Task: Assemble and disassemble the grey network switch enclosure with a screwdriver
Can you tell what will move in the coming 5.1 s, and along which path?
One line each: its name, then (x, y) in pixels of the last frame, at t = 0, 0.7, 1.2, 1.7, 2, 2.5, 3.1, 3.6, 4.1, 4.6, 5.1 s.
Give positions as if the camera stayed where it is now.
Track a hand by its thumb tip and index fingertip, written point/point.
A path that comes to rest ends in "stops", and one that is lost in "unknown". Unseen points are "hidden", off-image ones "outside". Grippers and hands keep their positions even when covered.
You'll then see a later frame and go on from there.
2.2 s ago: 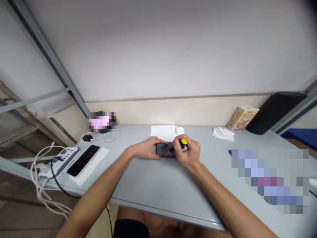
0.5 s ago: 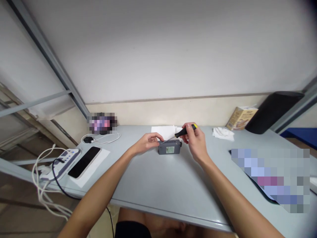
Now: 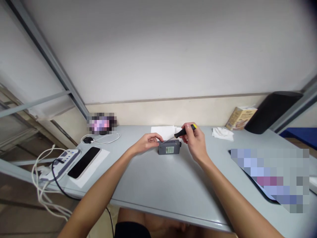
black and yellow screwdriver: (180, 134) (180, 134) (180, 134) (180, 134) (181, 133) (181, 133) (181, 133) (191, 131) (193, 130) stops
left hand: (161, 144)/(163, 142) (161, 145)/(162, 142) (161, 145)/(162, 143) (161, 145)/(162, 143) (161, 145)/(162, 143) (161, 145)/(162, 143) (163, 145)/(161, 144) (151, 137)/(153, 138) (152, 138)/(154, 139) (156, 132)/(159, 135) (168, 146)/(172, 144)
right hand: (186, 122)/(183, 129) (188, 122)/(184, 129) (188, 123)/(184, 129) (187, 122)/(183, 129) (188, 122)/(184, 128) (188, 122)/(184, 128) (189, 122)/(185, 128) (204, 116)/(197, 125) (205, 116)/(198, 125) stops

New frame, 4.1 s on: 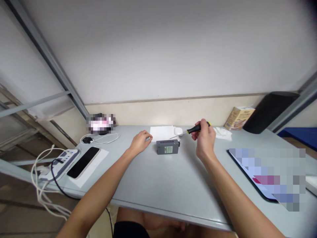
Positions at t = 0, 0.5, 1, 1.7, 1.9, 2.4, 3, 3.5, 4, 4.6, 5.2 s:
left hand: (151, 138)/(153, 139) (155, 132)/(158, 135) (167, 146)/(171, 144) (167, 146)/(173, 144) (167, 147)/(173, 144) (167, 147)/(172, 144) (167, 147)/(172, 144) (166, 147)/(172, 144) (171, 146)/(174, 143) (175, 146)/(174, 145) (175, 147)/(176, 146)
right hand: (203, 116)/(197, 125) (204, 117)/(199, 126) (203, 117)/(198, 127) (203, 117)/(198, 126) (202, 117)/(197, 127) (202, 117)/(197, 127) (202, 117)/(198, 126) (205, 117)/(200, 126) (205, 116)/(200, 126) (197, 118)/(195, 124) (183, 120)/(185, 115)

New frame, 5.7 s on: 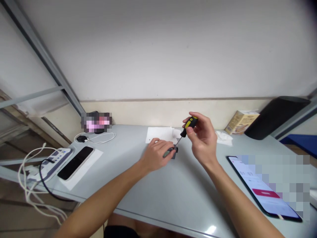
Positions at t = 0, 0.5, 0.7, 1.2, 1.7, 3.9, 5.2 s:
black and yellow screwdriver: (185, 132) (187, 129) (187, 130) (187, 131) (189, 132) (197, 128) (198, 128)
left hand: (174, 149)/(174, 148) (175, 150)/(174, 147) (174, 149)/(174, 147) (174, 149)/(175, 147) (175, 149)/(175, 149) (150, 135)/(151, 135) (168, 149)/(168, 147)
right hand: (186, 126)/(189, 115) (188, 125)/(194, 113) (188, 125)/(194, 113) (187, 126)/(194, 114) (188, 126)/(196, 115) (200, 121)/(212, 115) (199, 121)/(211, 114)

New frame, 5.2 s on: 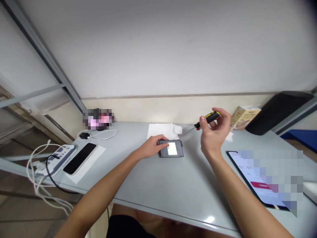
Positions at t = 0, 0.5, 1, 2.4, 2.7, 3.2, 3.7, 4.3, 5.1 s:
black and yellow screwdriver: (199, 124) (201, 123) (201, 124) (194, 126) (194, 127) (193, 127) (194, 128) (195, 126) (198, 126)
left hand: (169, 145)/(169, 144) (169, 168)/(175, 146) (170, 153)/(169, 156) (157, 143)/(157, 145) (155, 140)/(156, 143) (155, 142)/(155, 144) (154, 136)/(154, 139) (162, 143)/(164, 144) (168, 141)/(173, 140)
right hand: (200, 118)/(212, 111) (201, 116)/(214, 110) (202, 116)/(215, 109) (193, 119)/(203, 113) (193, 119)/(204, 113) (192, 120)/(203, 113) (193, 120)/(203, 113) (195, 119)/(205, 113) (199, 118)/(210, 112)

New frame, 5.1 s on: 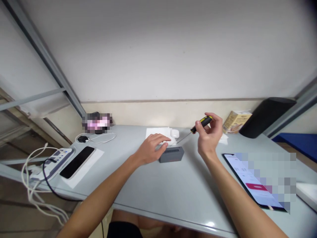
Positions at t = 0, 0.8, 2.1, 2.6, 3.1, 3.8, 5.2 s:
black and yellow screwdriver: (195, 129) (192, 132) (191, 131) stops
left hand: (167, 144)/(171, 143) (171, 154)/(179, 151) (167, 155)/(173, 152) (168, 154)/(173, 150) (174, 153)/(175, 150) stops
right hand: (195, 121)/(206, 115) (191, 124)/(199, 118) (191, 124)/(200, 117) (188, 125)/(196, 118) stops

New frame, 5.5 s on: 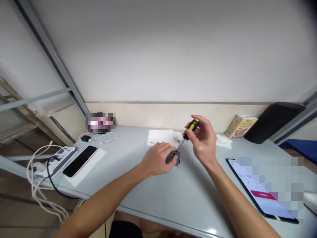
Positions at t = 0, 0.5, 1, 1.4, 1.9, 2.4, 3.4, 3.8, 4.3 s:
black and yellow screwdriver: (187, 134) (188, 133) (188, 134) (189, 133) (198, 130) (196, 131) (196, 131) (198, 131) (199, 134)
left hand: (175, 156)/(177, 152) (175, 156)/(176, 153) (175, 156)/(176, 152) (174, 152)/(176, 153) (157, 135)/(158, 137) (153, 139)/(154, 142) (154, 136)/(155, 138) (169, 152)/(173, 150) (172, 161)/(174, 154)
right hand: (187, 129)/(193, 118) (189, 128)/(192, 119) (190, 128)/(195, 119) (193, 127)/(199, 118) (204, 122)/(213, 118) (201, 123)/(211, 120) stops

